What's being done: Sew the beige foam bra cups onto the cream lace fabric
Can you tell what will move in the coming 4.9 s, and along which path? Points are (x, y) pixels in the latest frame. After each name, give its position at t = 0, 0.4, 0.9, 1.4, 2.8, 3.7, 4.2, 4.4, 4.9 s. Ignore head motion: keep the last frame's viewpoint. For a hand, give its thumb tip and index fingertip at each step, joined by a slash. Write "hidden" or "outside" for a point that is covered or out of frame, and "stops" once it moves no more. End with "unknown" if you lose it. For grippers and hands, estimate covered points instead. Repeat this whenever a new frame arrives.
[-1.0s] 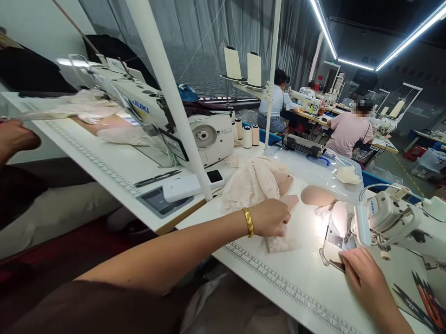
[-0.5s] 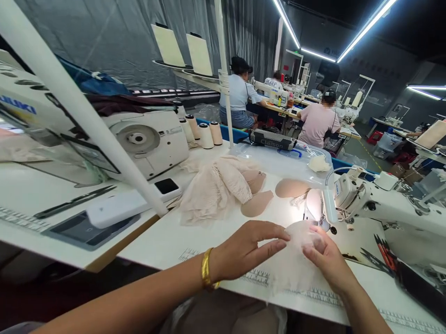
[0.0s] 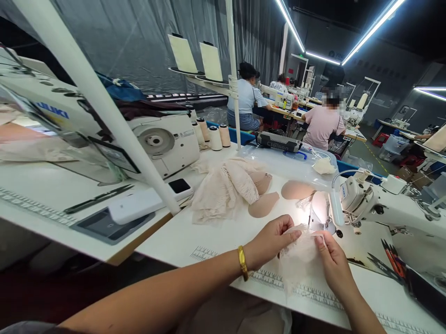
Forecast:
cream lace piece: (300, 260) (292, 258) (293, 257) (293, 258) (315, 237) (316, 234) (315, 234) (314, 232) (292, 233)
beige foam bra cup: (264, 205) (264, 205) (272, 198) (300, 238) (318, 225) (322, 221) (321, 220) (320, 218) (306, 229)
left hand: (304, 231)/(289, 234) (266, 212)/(271, 206) (270, 200)/(268, 204) (296, 226)/(291, 235) (311, 236)/(307, 238) (318, 233)/(314, 232) (319, 228)/(316, 229) (318, 225)/(317, 224) (312, 262)/(313, 265)
right hand: (316, 237)/(309, 239) (313, 232)/(310, 239) (313, 231)/(311, 238) (313, 233)/(310, 233) (332, 242)/(320, 243) (332, 238)/(327, 240) (333, 237)/(327, 239) (333, 236)/(326, 235) (314, 237)/(321, 222)

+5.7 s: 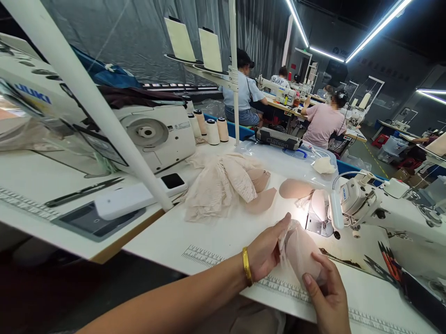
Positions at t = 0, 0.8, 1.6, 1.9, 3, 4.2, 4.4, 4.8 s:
cream lace piece: (298, 252) (301, 250) (304, 245) (315, 274) (322, 260) (320, 239) (321, 239) (324, 233)
beige foam bra cup: (304, 254) (305, 252) (309, 251) (320, 254) (319, 239) (318, 224) stops
left hand: (296, 218)/(298, 231) (305, 224)/(305, 233) (317, 240)/(316, 239) (303, 260)/(301, 265) (308, 249)/(305, 248) unknown
right hand: (309, 275)/(313, 257) (320, 257)/(323, 250) (315, 272)/(326, 243) (329, 242)/(323, 247) (337, 241)/(324, 238) (334, 247)/(323, 247) (338, 245)/(325, 243) (342, 236)/(334, 233)

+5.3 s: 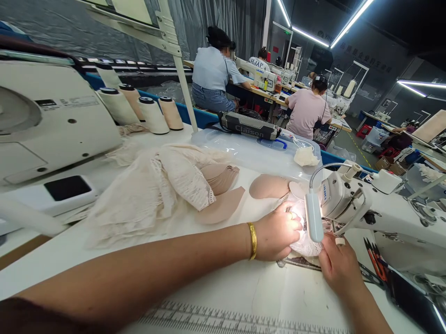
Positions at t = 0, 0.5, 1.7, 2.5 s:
left hand: (291, 244)/(296, 243) (273, 248)/(282, 248) (292, 234)/(295, 239) unknown
right hand: (327, 248)/(315, 233) (322, 244)/(311, 242) (326, 242)/(317, 230) (320, 254)/(308, 256)

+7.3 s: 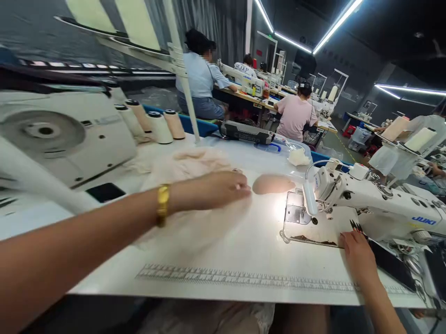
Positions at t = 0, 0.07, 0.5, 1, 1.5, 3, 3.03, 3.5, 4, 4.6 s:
beige foam bra cup: hidden hidden (235, 202) (235, 202) (235, 202) (255, 199) (256, 200) (277, 242) (292, 224) (291, 223)
cream lace piece: (213, 221) (228, 236) (254, 259) (273, 246) (302, 256) (276, 255) (276, 255) (272, 263) (288, 231) (285, 236)
cream lace piece: (188, 230) (206, 248) (223, 287) (211, 235) (207, 204) stops
black thread snips: hidden hidden (285, 246) (311, 241) (344, 243) stops
left hand: (258, 197)/(250, 195) (258, 204)/(253, 202) (263, 251)/(282, 209) (226, 196)/(243, 182) (290, 276)/(296, 267) (251, 193)/(252, 192) (252, 194)/(254, 193) (285, 243)/(296, 228) (277, 223)/(274, 228) (285, 229)/(280, 233)
right hand: (345, 237)/(342, 240) (345, 238)/(342, 242) (282, 250)/(284, 246) (311, 242)/(315, 243) (314, 253)/(313, 237) (298, 226)/(294, 236) (298, 226)/(293, 236) (290, 241)/(288, 246) (304, 229)/(291, 226) (308, 232)/(296, 233)

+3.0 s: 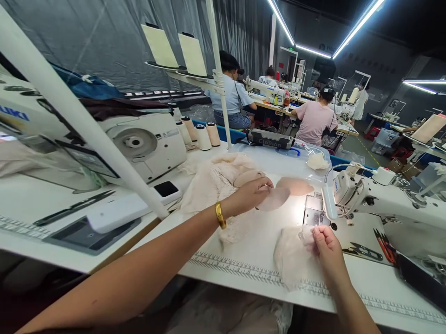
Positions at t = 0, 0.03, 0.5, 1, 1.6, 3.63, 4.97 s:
beige foam bra cup: (275, 199) (276, 200) (295, 241) (309, 225) (309, 225) (308, 209) (302, 243)
cream lace piece: (294, 254) (294, 254) (290, 262) (305, 232) (303, 237) (307, 215) (293, 241)
left hand: (271, 193)/(273, 193) (272, 194)/(274, 193) (303, 244)/(313, 230) (295, 223)/(292, 227) (303, 230)/(298, 234) (311, 213)/(311, 216) (298, 222)/(296, 226)
right hand: (315, 228)/(311, 238) (315, 228)/(311, 238) (307, 241)/(305, 247) (321, 232)/(308, 228) (326, 235)/(313, 235) (326, 229)/(320, 229) (312, 258)/(320, 244)

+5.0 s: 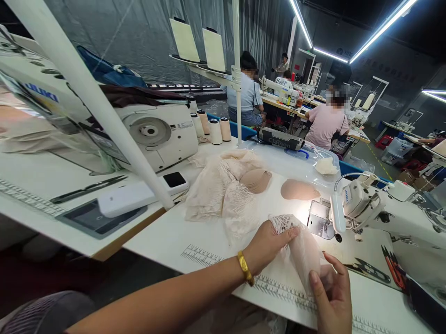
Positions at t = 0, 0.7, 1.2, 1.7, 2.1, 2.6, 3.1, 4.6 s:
beige foam bra cup: (305, 254) (316, 264) (313, 264) (314, 263) (319, 258) (319, 245) (319, 241) (318, 226)
cream lace piece: (295, 249) (306, 260) (304, 258) (306, 259) (308, 282) (313, 273) (315, 268) (322, 244)
left hand: (303, 230)/(300, 233) (300, 228)/(310, 242) (316, 239)/(314, 240) (319, 239)/(317, 240) (304, 270)/(298, 274) (304, 253)/(305, 260) (307, 253)/(309, 259) (323, 232)/(315, 232)
right hand: (314, 272)/(324, 256) (327, 281)/(332, 261) (324, 279)/(329, 259) (320, 277)/(331, 254) (330, 252)/(322, 250) (337, 244)/(323, 241) (338, 242)/(323, 232) (339, 249)/(326, 243)

